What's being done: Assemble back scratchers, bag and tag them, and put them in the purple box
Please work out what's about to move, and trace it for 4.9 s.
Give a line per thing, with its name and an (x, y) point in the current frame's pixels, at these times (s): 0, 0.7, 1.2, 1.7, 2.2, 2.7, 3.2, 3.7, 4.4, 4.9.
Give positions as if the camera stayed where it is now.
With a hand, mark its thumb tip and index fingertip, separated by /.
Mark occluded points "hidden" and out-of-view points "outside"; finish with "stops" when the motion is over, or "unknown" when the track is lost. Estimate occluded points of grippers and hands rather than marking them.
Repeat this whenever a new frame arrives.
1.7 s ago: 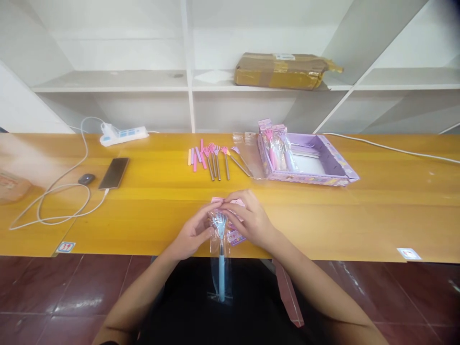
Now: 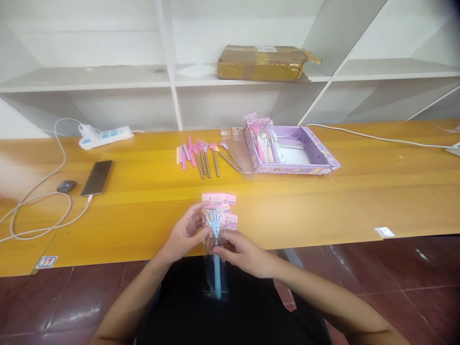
blue back scratcher in clear bag with pink tag: (216, 247) (257, 171) (273, 141) (271, 145) (273, 142) stops
purple claw on telescopic metal rod: (231, 156) (231, 156) (231, 156) (231, 156) (231, 156) (231, 156) (227, 150) (226, 152) (232, 140) (237, 149)
left hand: (209, 229)/(209, 200) (194, 209)/(200, 198) (196, 210)/(205, 203) (199, 213)/(211, 206) (191, 216)/(205, 216) (175, 158)/(180, 154) (182, 161)/(182, 157) (184, 162)/(180, 161) (174, 158)/(171, 159) (173, 162)/(171, 163)

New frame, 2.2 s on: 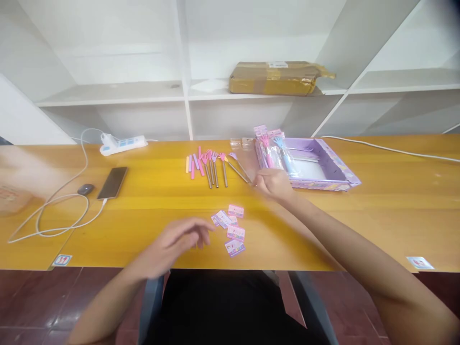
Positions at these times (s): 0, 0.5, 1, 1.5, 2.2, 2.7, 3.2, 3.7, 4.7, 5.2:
purple claw on telescopic metal rod: (240, 167) (240, 167) (236, 161) (234, 163) (240, 152) (243, 163) (297, 224) (282, 221) (282, 223) (282, 225)
purple handle sleeve: (190, 163) (190, 163) (190, 163) (192, 162) (188, 161) (192, 168) (210, 228) (210, 227) (214, 231) (216, 238)
left hand: (198, 227)/(211, 227) (185, 166)/(190, 163) (192, 169)/(192, 166) (193, 170)/(190, 169) (184, 166)/(181, 167) (183, 171)/(181, 171) (193, 228)/(192, 227) (193, 230)/(192, 228) (195, 235)/(194, 235) (196, 244)/(197, 243)
right hand: (255, 175)/(254, 185) (242, 168)/(242, 173) (242, 171)/(240, 167) (240, 169)/(242, 171) (245, 163)/(248, 164) (249, 171)/(252, 175) (286, 222)/(277, 227) (280, 222)/(269, 223) (281, 224)/(268, 230) (280, 226)/(266, 229)

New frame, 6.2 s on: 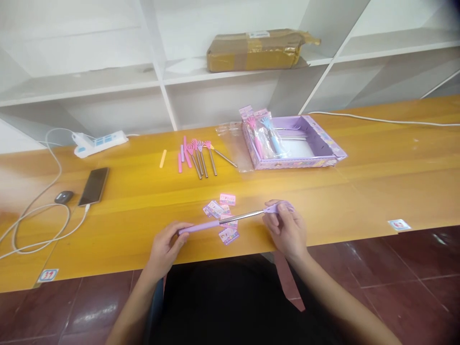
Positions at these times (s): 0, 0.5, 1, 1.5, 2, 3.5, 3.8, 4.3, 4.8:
purple claw on telescopic metal rod: (259, 213) (246, 214) (237, 220) (242, 218) (240, 235) (341, 220) (322, 211) (244, 223) (234, 230)
purple handle sleeve: (199, 227) (199, 229) (200, 230) (206, 233) (207, 244) (148, 248) (143, 251) (183, 241) (200, 240)
left hand: (187, 232)/(192, 228) (192, 232)/(199, 228) (193, 234)/(199, 230) (199, 238)/(206, 230) (207, 248)/(205, 245) (148, 247)/(150, 246) (146, 247)/(146, 249) (184, 243)/(186, 246) (199, 241)/(196, 250)
right hand: (279, 202)/(266, 207) (262, 205)/(253, 213) (247, 212)/(238, 221) (252, 211)/(242, 217) (250, 222)/(238, 244) outside/(458, 218) (410, 167)/(412, 202) (264, 201)/(256, 229) (240, 213)/(235, 237)

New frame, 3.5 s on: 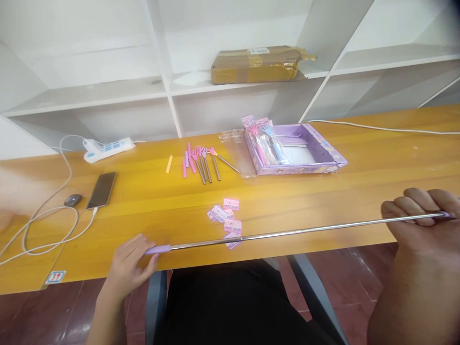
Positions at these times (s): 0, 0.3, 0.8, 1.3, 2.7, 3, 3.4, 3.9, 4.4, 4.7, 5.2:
purple claw on telescopic metal rod: (345, 225) (325, 215) (249, 226) (239, 233) (291, 215) (298, 216) (305, 218) (315, 220) (262, 236) (242, 242) (243, 237)
purple handle sleeve: (155, 250) (151, 252) (189, 243) (205, 244) (165, 245) (141, 252) (146, 248) (143, 244) (202, 248) (211, 244) (215, 243)
left hand: (155, 249)/(157, 248) (154, 249)/(154, 251) (190, 245)/(192, 248) (204, 244)/(201, 253) (159, 246)/(155, 255) (143, 250)/(131, 262) (143, 248)/(137, 257) (139, 247)/(139, 253) (195, 250)/(200, 252) (205, 244)/(208, 248) (206, 250)/(205, 253)
right hand: outside/(459, 223) (408, 173)/(413, 206) (269, 205)/(261, 232) (245, 216)/(240, 240) (345, 185)/(353, 209) unknown

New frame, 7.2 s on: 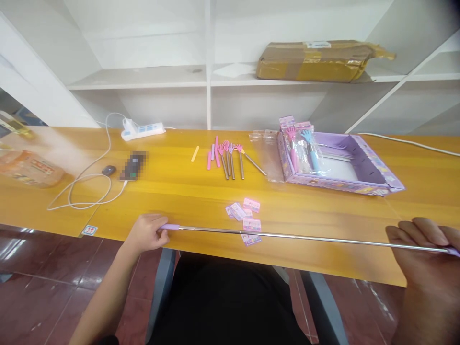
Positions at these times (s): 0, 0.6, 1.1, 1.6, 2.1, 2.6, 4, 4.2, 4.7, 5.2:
purple claw on telescopic metal rod: hidden (274, 236) (268, 227) (278, 219) (278, 220) (270, 221) (233, 195) (233, 194) (311, 200) (255, 221)
purple handle sleeve: (168, 226) (235, 238) (234, 230) (240, 230) (239, 231) (227, 234) (225, 215) (225, 218) (280, 231) (265, 247)
clear plastic bag: (271, 156) (271, 156) (271, 156) (271, 156) (271, 156) (271, 156) (203, 205) (207, 208) (195, 213) (214, 216)
left hand: (161, 229)/(160, 234) (224, 242)/(223, 245) (227, 234)/(231, 235) (138, 189)/(125, 172) (141, 190)/(130, 173) (198, 218)/(202, 206) (231, 224)/(232, 230) (237, 237)/(236, 245) (231, 230)/(232, 236) (246, 231)/(247, 232)

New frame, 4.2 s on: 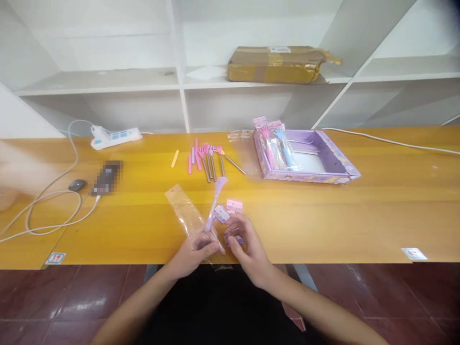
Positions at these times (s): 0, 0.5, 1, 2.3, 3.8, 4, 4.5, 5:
purple claw on telescopic metal rod: (214, 199) (285, 199) (236, 225) (230, 237) (230, 238) (224, 237) (202, 228) (185, 217)
purple handle sleeve: (208, 226) (260, 233) (248, 251) hidden hidden hidden (232, 239) (223, 234)
clear plastic bag: (190, 217) (176, 224) (196, 225) (176, 221) (191, 223) (195, 223) (184, 218) (179, 214)
left hand: (220, 244)/(221, 252) (214, 238)/(216, 243) (228, 237)/(229, 238) (190, 217)/(194, 226) (207, 226)/(208, 227) (216, 235)/(213, 234) (205, 224)/(204, 223) (198, 217)/(199, 219)
right hand: (232, 237)/(228, 220) (271, 217)/(259, 219) (231, 248)/(231, 247) (241, 242)/(237, 247) (239, 243)/(240, 250) (237, 242)/(237, 246) (237, 241)/(236, 249) (241, 241)/(237, 249)

